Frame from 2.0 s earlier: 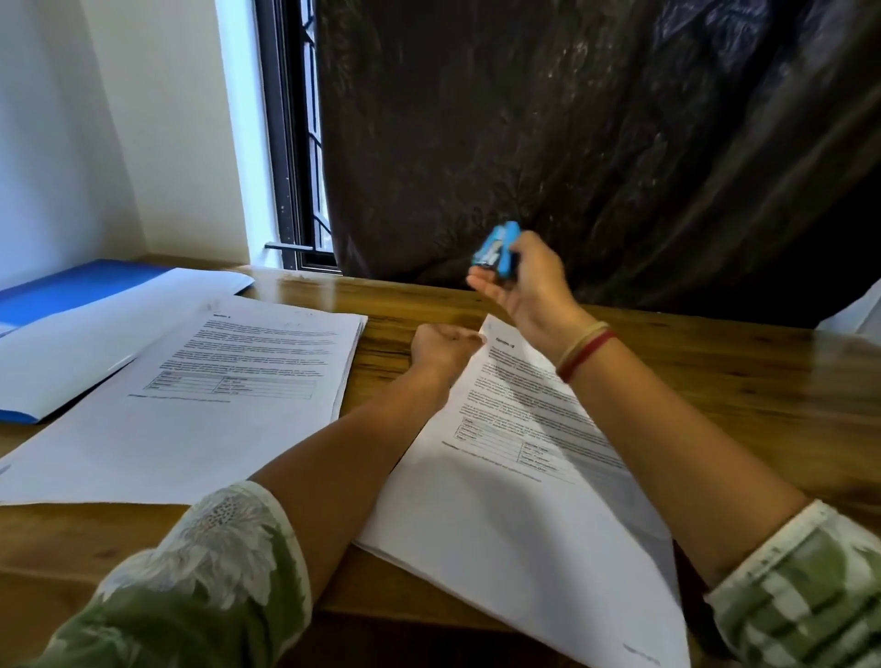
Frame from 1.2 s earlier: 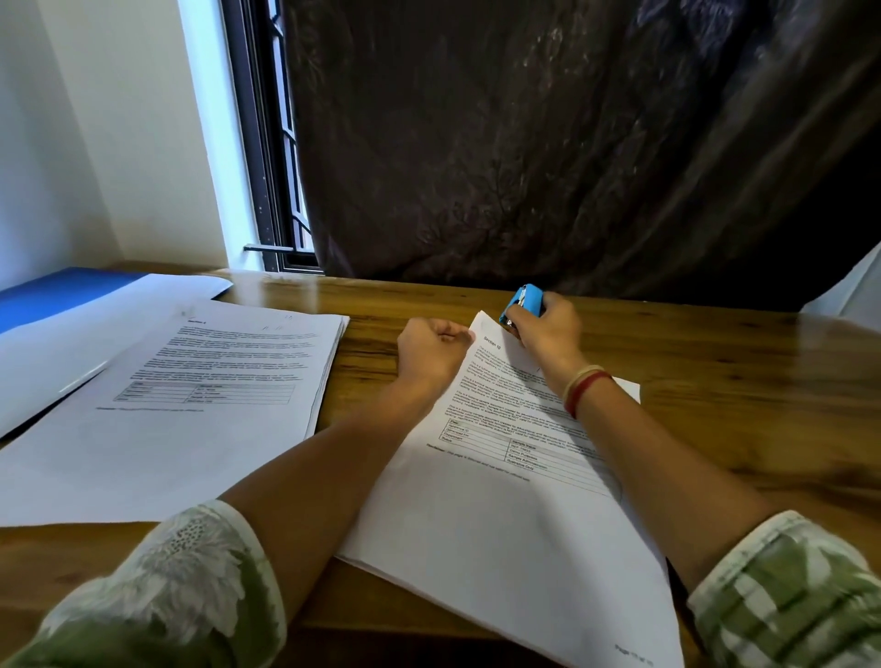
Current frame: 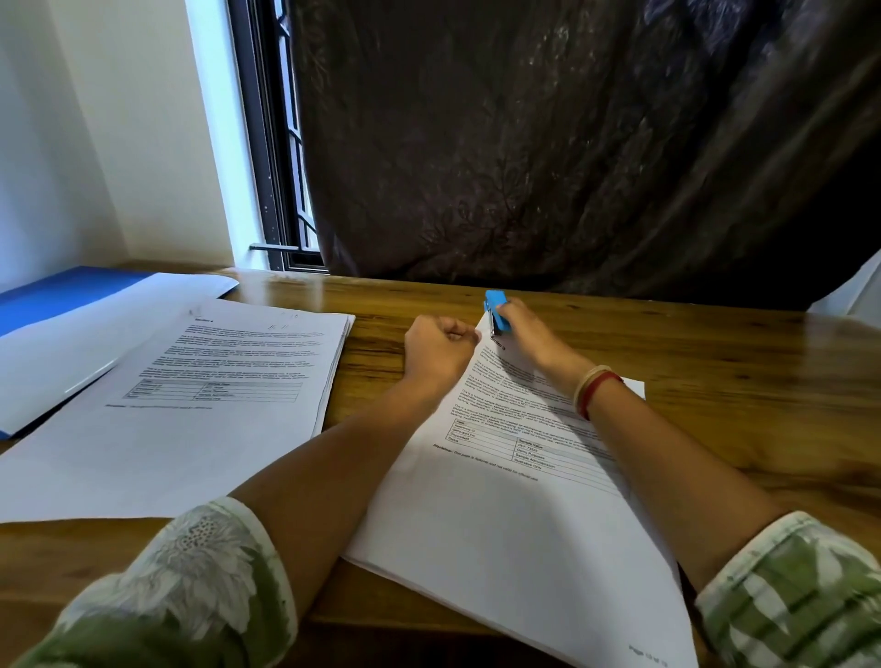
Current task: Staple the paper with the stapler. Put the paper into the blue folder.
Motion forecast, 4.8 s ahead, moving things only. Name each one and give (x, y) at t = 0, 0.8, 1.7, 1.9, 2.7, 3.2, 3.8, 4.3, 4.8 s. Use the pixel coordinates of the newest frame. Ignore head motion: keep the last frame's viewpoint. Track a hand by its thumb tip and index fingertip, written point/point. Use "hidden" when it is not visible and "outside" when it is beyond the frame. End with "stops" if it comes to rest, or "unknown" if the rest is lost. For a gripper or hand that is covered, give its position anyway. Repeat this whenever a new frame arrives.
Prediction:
small blue stapler: (496, 309) (488, 310) (486, 319) (484, 318) (493, 311) (522, 301) (623, 264) (599, 327) (617, 338)
stapled set of printed pages: (520, 479) (519, 478) (511, 482) (509, 484) (505, 483) (504, 485) (484, 431) (373, 400) (389, 403)
left hand: (475, 336)/(476, 335) (474, 336)/(475, 341) (475, 344)/(472, 347) (480, 317)/(459, 335) (467, 275)/(472, 335) (472, 345)/(468, 347) (425, 317)/(420, 321) (308, 316)/(326, 316) (324, 325)/(334, 318)
right hand: (499, 302)/(487, 311) (482, 314)/(479, 333) (477, 322)/(478, 340) (476, 325)/(474, 339) (486, 313)/(482, 329) (525, 292)/(505, 302) (624, 268)/(610, 271) (595, 333)/(619, 330) (595, 307)/(635, 289)

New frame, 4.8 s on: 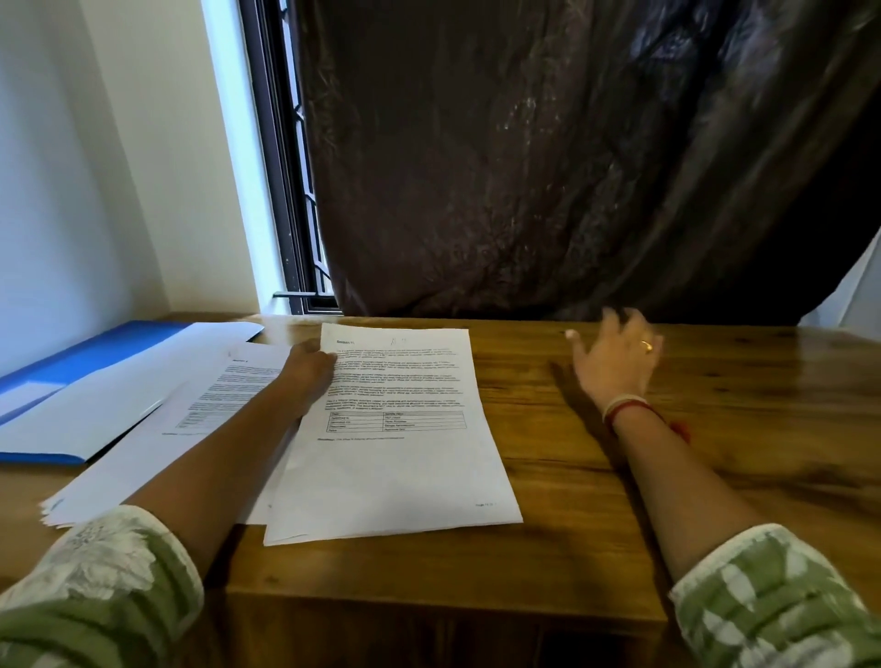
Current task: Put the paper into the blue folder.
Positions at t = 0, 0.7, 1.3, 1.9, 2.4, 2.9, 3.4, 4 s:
small blue stapler: (598, 359) (622, 372) stops
stapled set of printed pages: (395, 427) (422, 404) (420, 411) (442, 410) (463, 408) (481, 383) (447, 408) (446, 429)
stapled set of printed pages: (200, 420) (200, 420) (262, 442) (303, 439) (353, 438) (375, 432) (350, 471) hidden
stack of printed papers: (55, 512) (55, 512) (165, 501) (213, 485) (286, 465) (312, 459) stops
left hand: (335, 360)/(344, 353) (297, 360)/(292, 358) (292, 394)/(261, 391) (318, 392)/(287, 377) (373, 394)/(351, 381) (379, 352)/(360, 348) (361, 343)/(383, 339) (372, 328)/(385, 335)
right hand: (573, 332)/(609, 314) (477, 384)/(470, 371) (473, 389)/(467, 374) (482, 393)/(478, 381) (497, 395)/(499, 374) (520, 372)/(524, 349) (486, 371)/(483, 366) (486, 372)/(488, 354)

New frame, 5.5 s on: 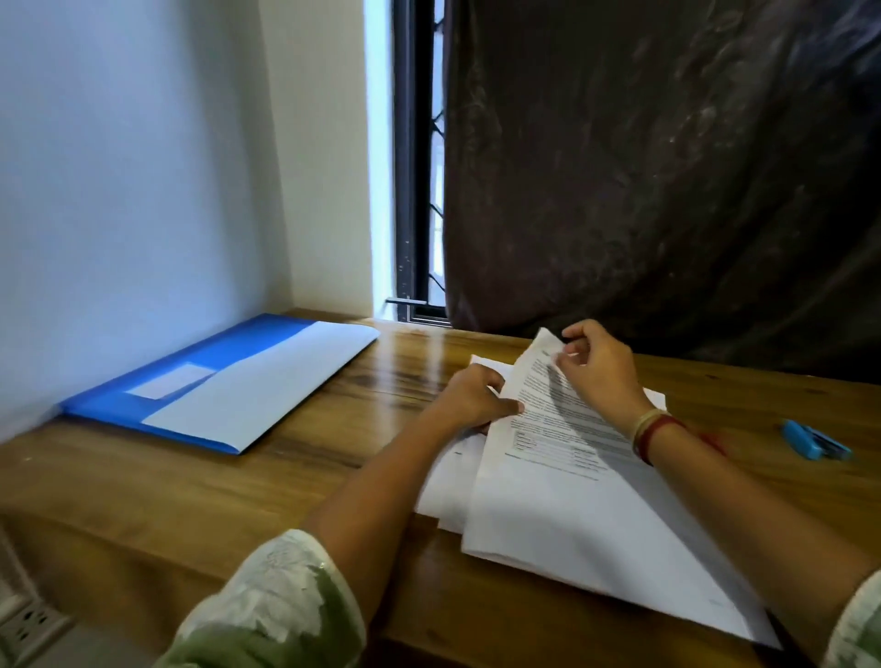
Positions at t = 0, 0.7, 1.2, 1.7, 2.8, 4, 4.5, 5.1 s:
stapled set of printed pages: (585, 482) (569, 452) (569, 452) (569, 452) (569, 452) (569, 452) (577, 463) (580, 466)
blue folder with white flap: (231, 375) (229, 371) (280, 400) (283, 406) (282, 410) (255, 392) (266, 394) (266, 394)
left hand: (525, 408)/(506, 400) (306, 385)/(256, 370) (357, 402)/(326, 402) (262, 399)/(281, 371) (282, 384)/(285, 384) (427, 314)/(426, 310) (501, 361)/(487, 359) (485, 370)/(471, 340)
right hand: (553, 355)/(560, 336) (468, 411)/(487, 391) (470, 411)/(486, 393) (338, 360)/(336, 353) (304, 335)/(305, 332) (531, 383)/(535, 377) (620, 415)/(636, 405) (629, 426)/(653, 382)

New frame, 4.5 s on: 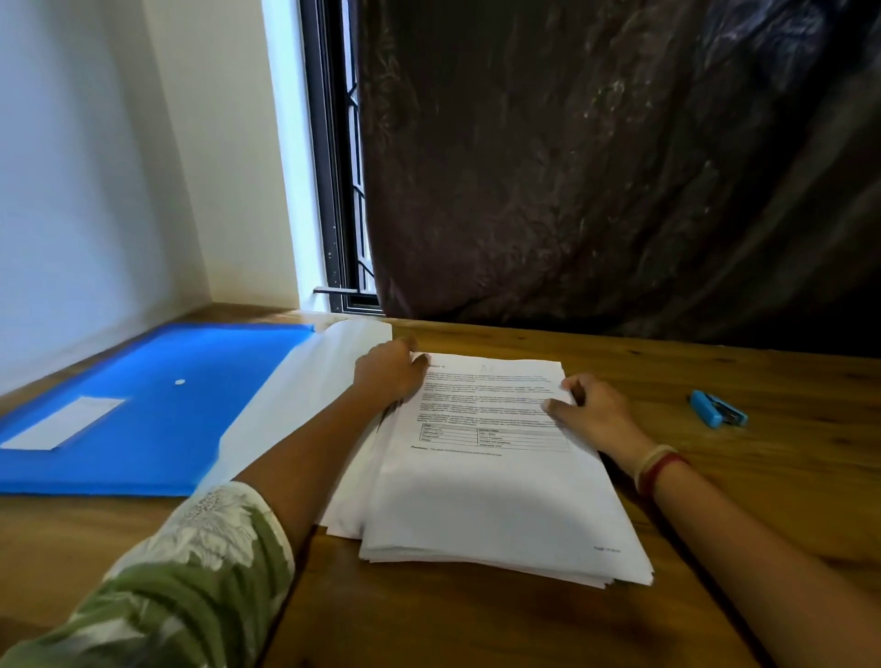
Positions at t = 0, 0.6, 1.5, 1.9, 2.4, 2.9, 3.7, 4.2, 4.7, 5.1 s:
stapled set of printed pages: (496, 452) (498, 455) (552, 450) (553, 451) (552, 449) (549, 447) (547, 434) (539, 439) (554, 467) (550, 501)
left hand: (426, 350)/(414, 349) (410, 360)/(397, 330) (444, 341)/(445, 343) (454, 350)/(446, 342) (454, 342)/(449, 344) (449, 331)/(447, 334) (437, 319)/(450, 328) (447, 330)/(442, 332) (457, 370)/(459, 360) (458, 371)/(469, 363)
right hand: (542, 398)/(559, 387) (550, 409)/(574, 363) (605, 388)/(600, 360) (606, 388)/(604, 363) (605, 388)/(603, 362) (594, 372)/(604, 365) (583, 391)/(568, 366) (580, 357)/(587, 345) (640, 417)/(615, 393) (621, 439)/(577, 399)

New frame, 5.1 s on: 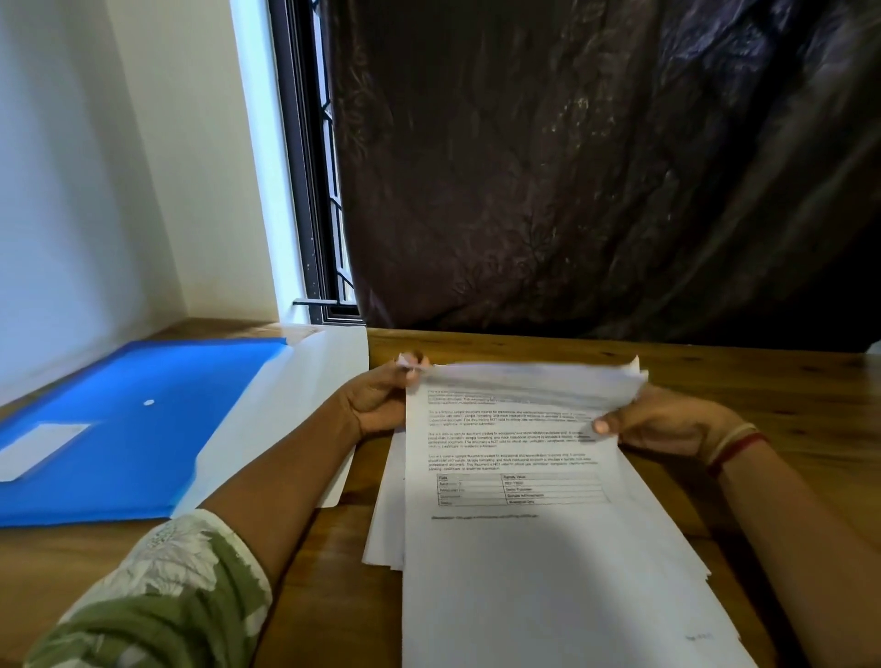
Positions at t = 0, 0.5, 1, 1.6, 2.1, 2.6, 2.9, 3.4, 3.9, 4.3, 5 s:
stapled set of printed pages: (530, 503) (531, 450) (546, 399) (607, 358) (509, 377) (386, 427) (372, 418) (385, 412) (309, 406) (282, 424) (271, 426)
left hand: (439, 380)/(449, 372) (443, 344)/(452, 348) (423, 329)/(426, 326) (413, 337)/(416, 344) (306, 400)/(233, 373) (261, 405)/(243, 390) (249, 377)/(241, 375) (232, 361)/(233, 356) (246, 361)/(246, 362) stops
right hand: (595, 440)/(554, 403) (572, 364)/(556, 355) (579, 375)/(568, 353) (630, 371)/(624, 356) (524, 377)/(508, 364) (414, 390)/(405, 377) (389, 372)/(376, 354) (385, 367)/(382, 353) (325, 377)/(338, 346) (295, 380)/(305, 375) (296, 387)/(292, 380)

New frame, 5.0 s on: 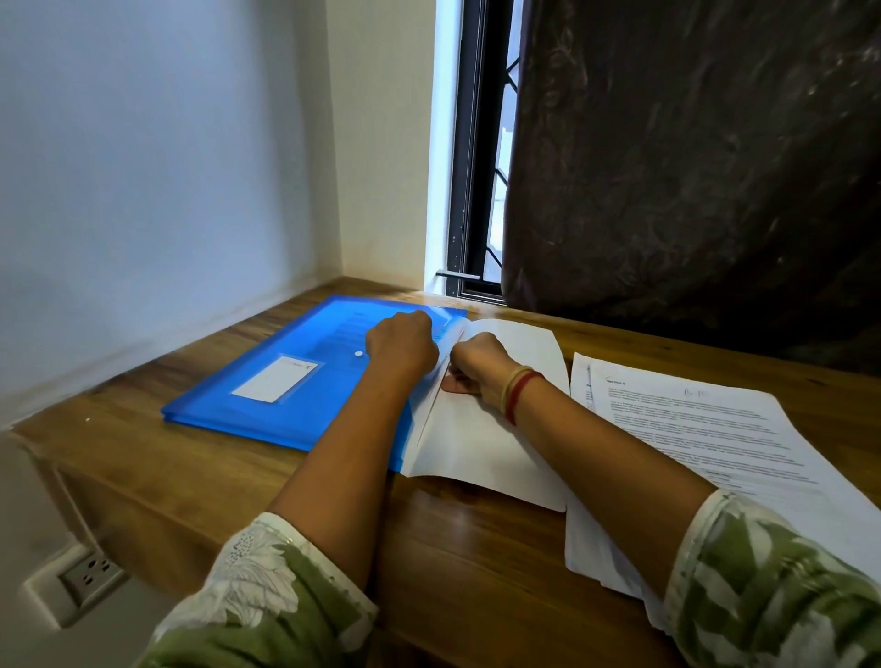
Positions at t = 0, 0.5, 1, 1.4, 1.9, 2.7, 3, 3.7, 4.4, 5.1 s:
stapled set of printed pages: (716, 468) (716, 468) (716, 468) (765, 515) (777, 510) (788, 455) (801, 432) (698, 402) (621, 434) (473, 382)
left hand: (421, 331)/(414, 327) (417, 336)/(412, 333) (446, 348)/(434, 335) (627, 374)/(601, 363) (612, 357)/(594, 349) (571, 302)/(550, 303) (591, 314)/(597, 329) (492, 316)/(444, 312) (415, 336)/(392, 347) (414, 337)/(403, 343)
right hand: (457, 359)/(449, 351) (433, 362)/(425, 352) (608, 344)/(604, 346) (777, 427)/(780, 426) (778, 422)/(786, 416) (775, 396)/(736, 368) (777, 391)/(740, 356) (713, 386)/(693, 364) (648, 410)/(618, 389) (528, 354)/(514, 334)

